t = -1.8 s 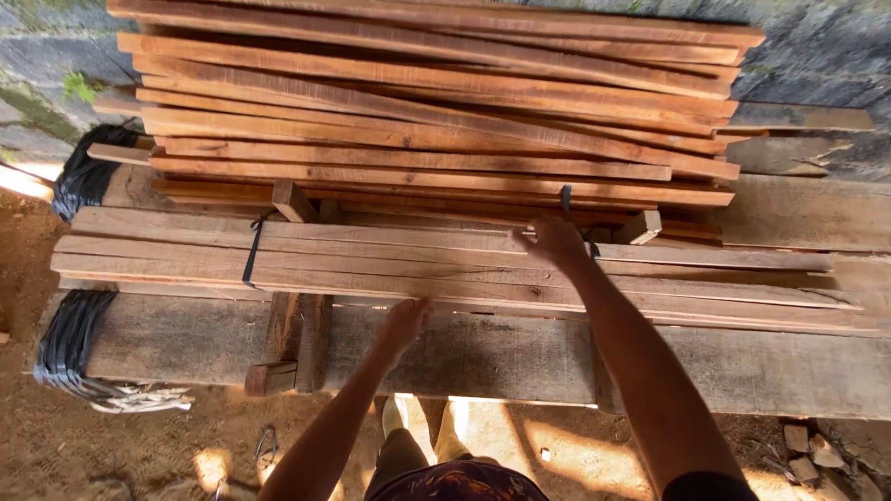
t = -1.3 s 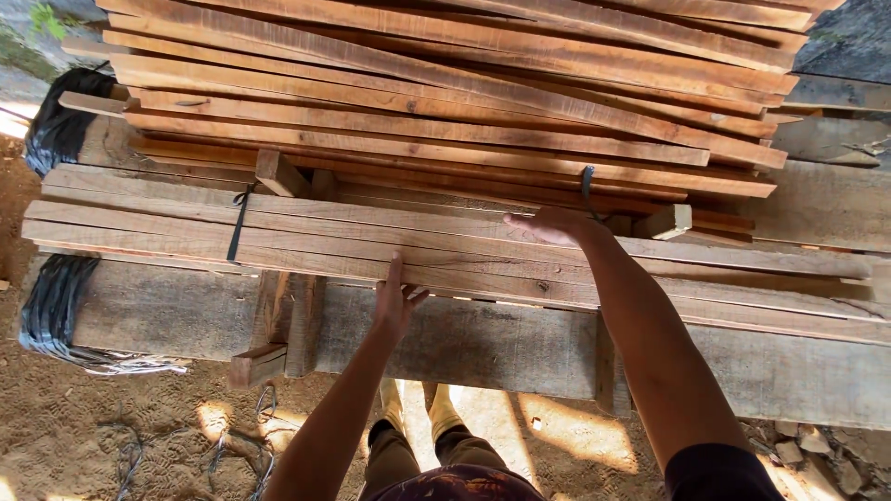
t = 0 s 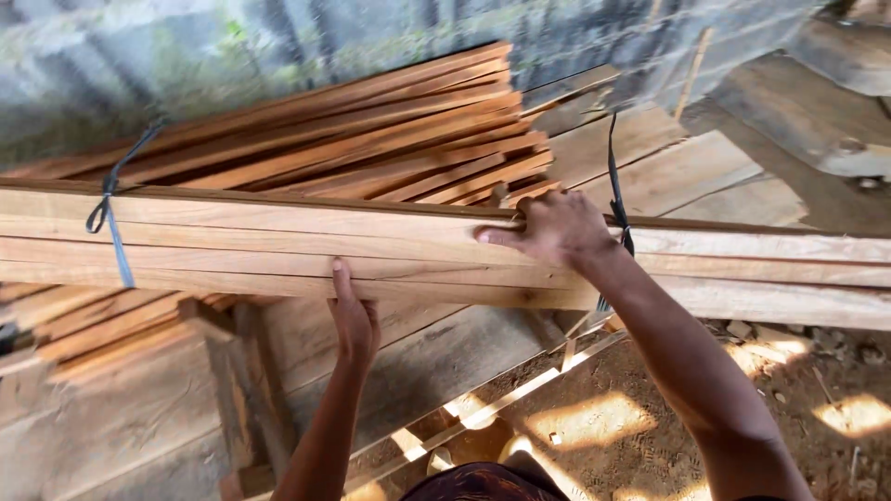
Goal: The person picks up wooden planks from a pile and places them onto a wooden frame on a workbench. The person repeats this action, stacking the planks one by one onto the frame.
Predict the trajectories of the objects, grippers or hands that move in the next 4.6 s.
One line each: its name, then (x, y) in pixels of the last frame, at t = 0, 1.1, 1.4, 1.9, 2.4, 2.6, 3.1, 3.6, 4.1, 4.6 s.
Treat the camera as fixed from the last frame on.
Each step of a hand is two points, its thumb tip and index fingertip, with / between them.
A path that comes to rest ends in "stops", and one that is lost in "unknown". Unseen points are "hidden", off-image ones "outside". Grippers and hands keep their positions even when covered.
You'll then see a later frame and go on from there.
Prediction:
tied bundle of wooden planks: (411, 253) (660, 221) (671, 202) (667, 210) (694, 225) (705, 230) (704, 228) (718, 217) stops
left hand: (336, 260)/(337, 262) (643, 189)/(603, 189) (670, 162)/(633, 167) (671, 174)/(639, 180) (705, 181)/(666, 192) (718, 181)/(676, 200) (697, 184)/(658, 205) (712, 171)/(699, 153) (696, 182)/(689, 156) (699, 183)/(695, 163)
right hand: (468, 242)/(519, 227) (782, 216)/(790, 242) (776, 203)/(788, 234) (763, 220)/(773, 245) (783, 235)/(793, 266) (786, 240)/(797, 274) (785, 222)/(788, 264) (792, 214)/(790, 256) (771, 232)/(784, 189) (762, 238)/(766, 196)

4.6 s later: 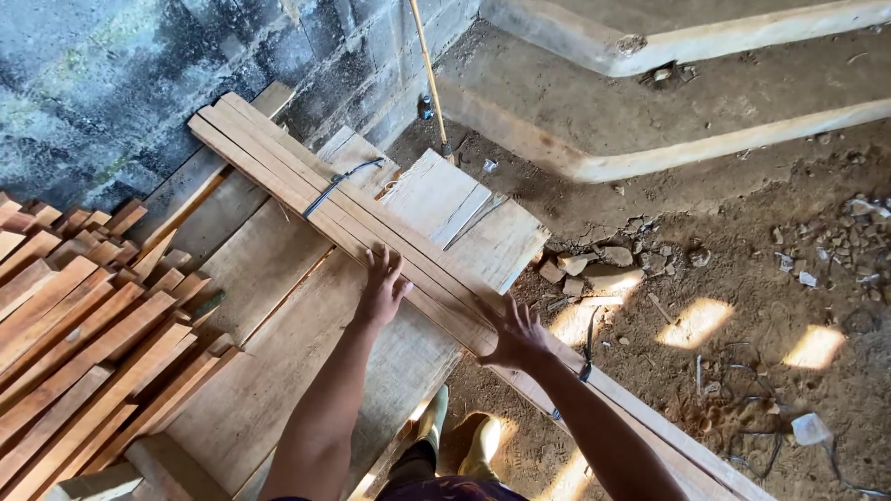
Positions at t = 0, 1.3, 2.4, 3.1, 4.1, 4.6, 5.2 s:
tied bundle of wooden planks: (457, 298) (459, 151) stops
left hand: (412, 282)/(403, 254) (429, 302)/(425, 271) (422, 332)/(422, 299) outside/(313, 475) outside outside outside
right hand: (479, 362)/(475, 294) (465, 342)/(469, 300) (451, 350)/(463, 310) outside/(438, 440) outside outside outside

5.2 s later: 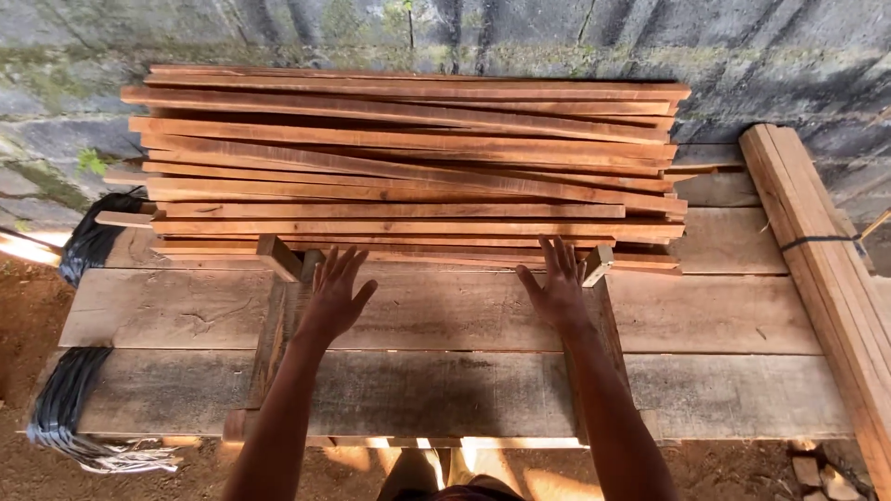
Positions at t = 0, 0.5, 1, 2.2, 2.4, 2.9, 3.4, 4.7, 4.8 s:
orange-brown wooden plank: (404, 141) (404, 141) (404, 141) (386, 197) (393, 191) (419, 198) (412, 212) (416, 298) (420, 304)
left hand: (376, 282)/(367, 252) (373, 240)/(374, 211) (355, 162)/(356, 141) (358, 167)/(350, 158) (366, 171)/(354, 146) (371, 186)/(350, 163) (363, 205)/(345, 188) (370, 297)/(364, 272) (373, 303)/(368, 279)
right hand: (515, 270)/(540, 235) (521, 229)/(533, 198) (510, 175)/(514, 155) (509, 185)/(518, 174) (505, 190)/(513, 163) (521, 197)/(534, 172) (533, 214)/(544, 195) (526, 296)/(540, 273) (526, 306)/(536, 283)

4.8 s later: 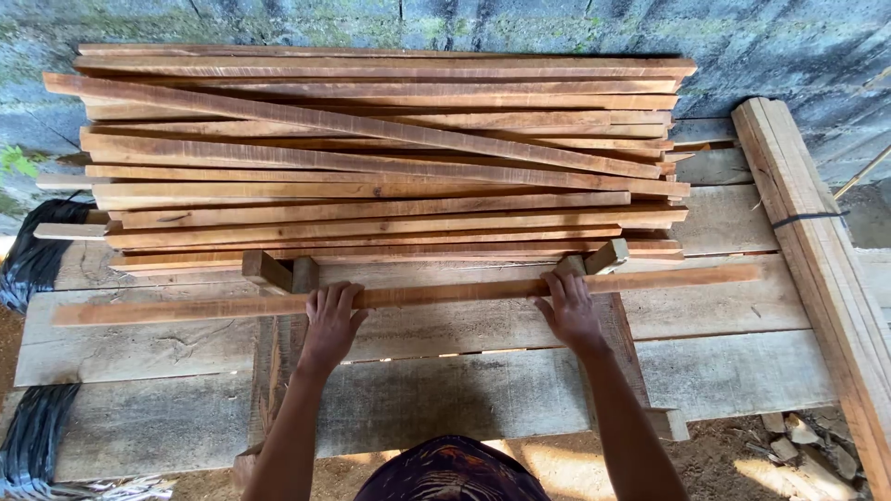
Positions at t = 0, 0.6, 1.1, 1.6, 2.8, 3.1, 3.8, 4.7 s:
orange-brown wooden plank: (411, 295) (420, 298) (423, 306) (421, 391) (438, 422) (430, 418) (429, 413) (424, 403)
left hand: (371, 314)/(362, 288) (380, 314)/(371, 295) (383, 317)/(371, 301) (382, 403)/(367, 384) (439, 432)/(433, 419) (356, 433)/(335, 420) (359, 439)/(336, 407) (348, 411)/(331, 407)
right hand: (534, 299)/(542, 275) (526, 305)/(532, 284) (527, 313)/(532, 292) (533, 395)/(540, 371) (484, 434)/(485, 417) (569, 417)/(574, 396) (561, 417)/(581, 394) (564, 399)/(571, 390)

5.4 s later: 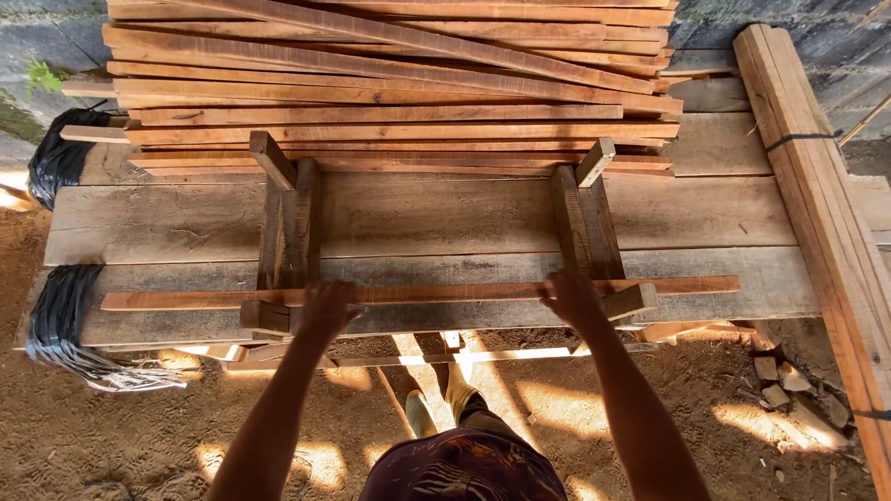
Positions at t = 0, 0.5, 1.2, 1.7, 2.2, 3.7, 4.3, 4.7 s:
reddish-brown wooden plank: (381, 31) (381, 31) (381, 31) (381, 31) (381, 31) (398, 25) (394, 53) (382, 109)
left hand: (358, 310)/(352, 286) (388, 307)/(387, 301) (372, 295)/(352, 288) (361, 240)/(349, 241) (356, 149)/(350, 139) (349, 19)/(348, 20) (365, 65)/(350, 43) (363, 123)/(361, 101)
right hand: (542, 301)/(548, 281) (517, 301)/(517, 283) (534, 285)/(554, 281) (535, 237)/(550, 240) (534, 136)/(540, 125) (526, 54)/(531, 27) (555, 78)/(558, 51) (501, 124)/(508, 109)

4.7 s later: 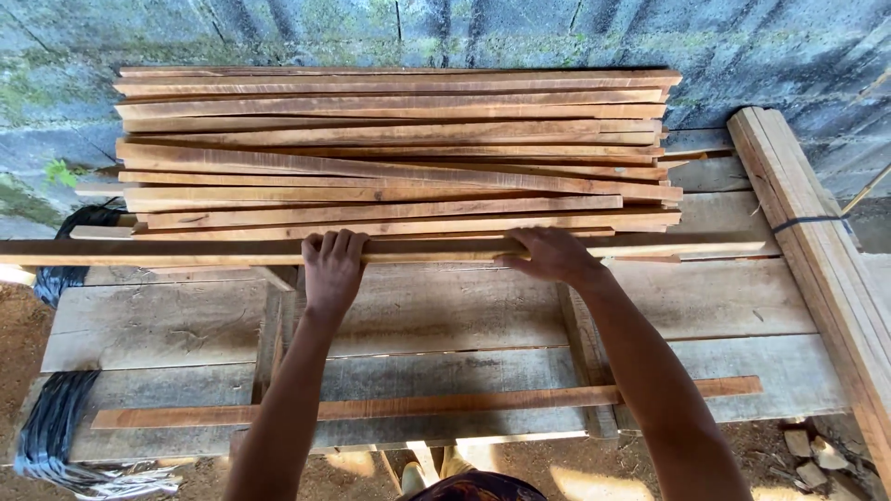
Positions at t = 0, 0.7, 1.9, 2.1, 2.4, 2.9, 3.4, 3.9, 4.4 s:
reddish-brown wooden plank: (383, 252) (399, 339) (426, 419) stops
left hand: (364, 258)/(361, 242) (371, 362)/(347, 329) (390, 433)/(379, 407) (391, 431)/(379, 407) (392, 433)/(381, 407) (358, 426)/(351, 399) (361, 429)/(356, 403) (320, 432)/(320, 410) (328, 436)/(323, 410)
right hand: (503, 265)/(510, 243) (512, 346)/(524, 323) (521, 422)/(530, 397) (520, 424)/(529, 399) (518, 427)/(526, 401) (555, 420)/(553, 392) (551, 417)/(553, 390) (582, 418)/(579, 391) (574, 426)/(575, 395)

